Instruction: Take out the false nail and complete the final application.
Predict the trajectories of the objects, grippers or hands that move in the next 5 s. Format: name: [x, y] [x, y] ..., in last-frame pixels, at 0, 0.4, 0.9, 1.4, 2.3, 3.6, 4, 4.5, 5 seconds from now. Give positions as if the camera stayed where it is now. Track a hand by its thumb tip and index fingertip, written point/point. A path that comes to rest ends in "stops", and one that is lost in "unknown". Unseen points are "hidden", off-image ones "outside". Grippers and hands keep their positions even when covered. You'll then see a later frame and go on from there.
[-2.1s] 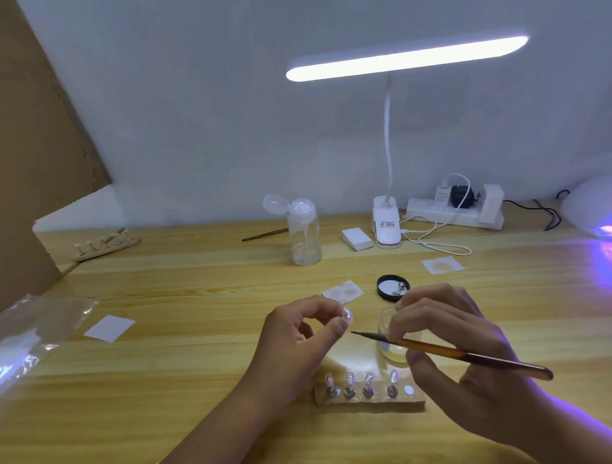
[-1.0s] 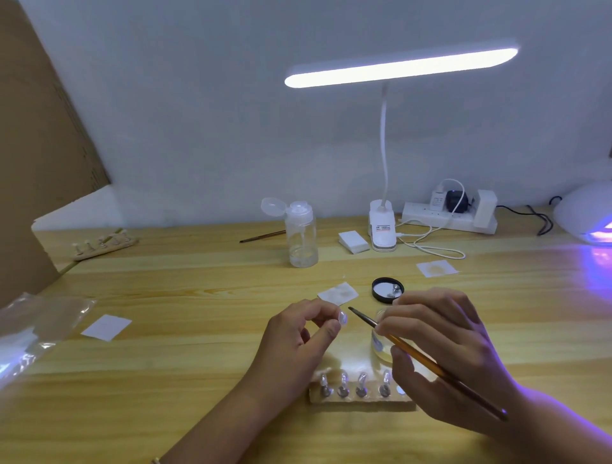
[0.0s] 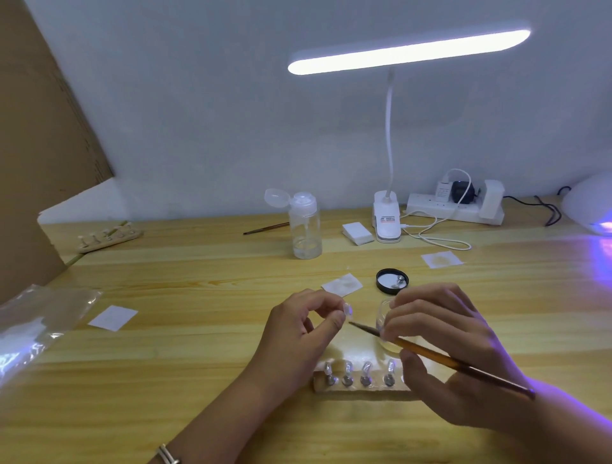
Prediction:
nail brush with amber-brown handle: [441, 359] [438, 362] [425, 353] [426, 369] [430, 345] [436, 338] [446, 330] [434, 320] [434, 333]
right hand: [402, 341]/[387, 338] [402, 341]/[386, 340] [394, 331]/[382, 328] [398, 345]/[382, 345] [393, 325]/[380, 320] [399, 327]/[382, 330] [406, 314]/[388, 324] [401, 308]/[383, 311] [393, 316]/[372, 315]

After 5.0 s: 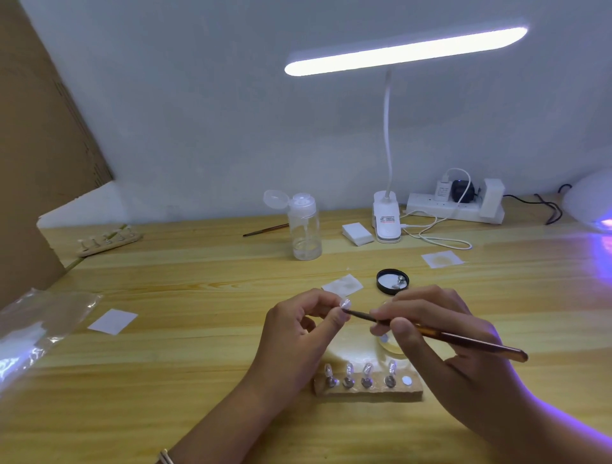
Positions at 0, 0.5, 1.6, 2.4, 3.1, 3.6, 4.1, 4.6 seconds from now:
nail brush with amber-brown handle: [435, 334] [436, 330] [443, 316] [436, 332] [438, 331] [439, 342] [433, 325] [439, 330]
right hand: [393, 317]/[372, 316] [394, 313]/[373, 317] [407, 303]/[387, 297] [398, 318]/[378, 315] [398, 316]/[380, 316] [399, 326]/[383, 332] [401, 313]/[382, 313] [402, 312]/[382, 319]

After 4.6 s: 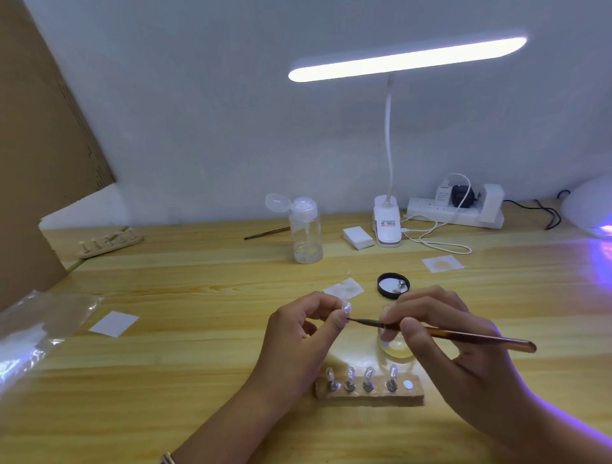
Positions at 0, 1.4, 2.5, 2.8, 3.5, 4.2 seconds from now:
nail brush with amber-brown handle: [441, 334] [437, 333] [476, 264] [459, 312] [435, 353] [411, 287]
false nail on a small metal stand: [346, 309] [349, 312] [357, 313] [396, 328] [410, 380] [408, 381]
left hand: [347, 309]/[352, 312] [351, 315]/[354, 314] [362, 312]/[363, 319] [393, 339]/[393, 343] [391, 412]/[373, 356] [371, 395]/[363, 370]
right hand: [404, 316]/[384, 323] [400, 317]/[381, 322] [444, 252]/[433, 243] [410, 351]/[411, 307] [406, 396]/[410, 369] [434, 304]/[403, 282]

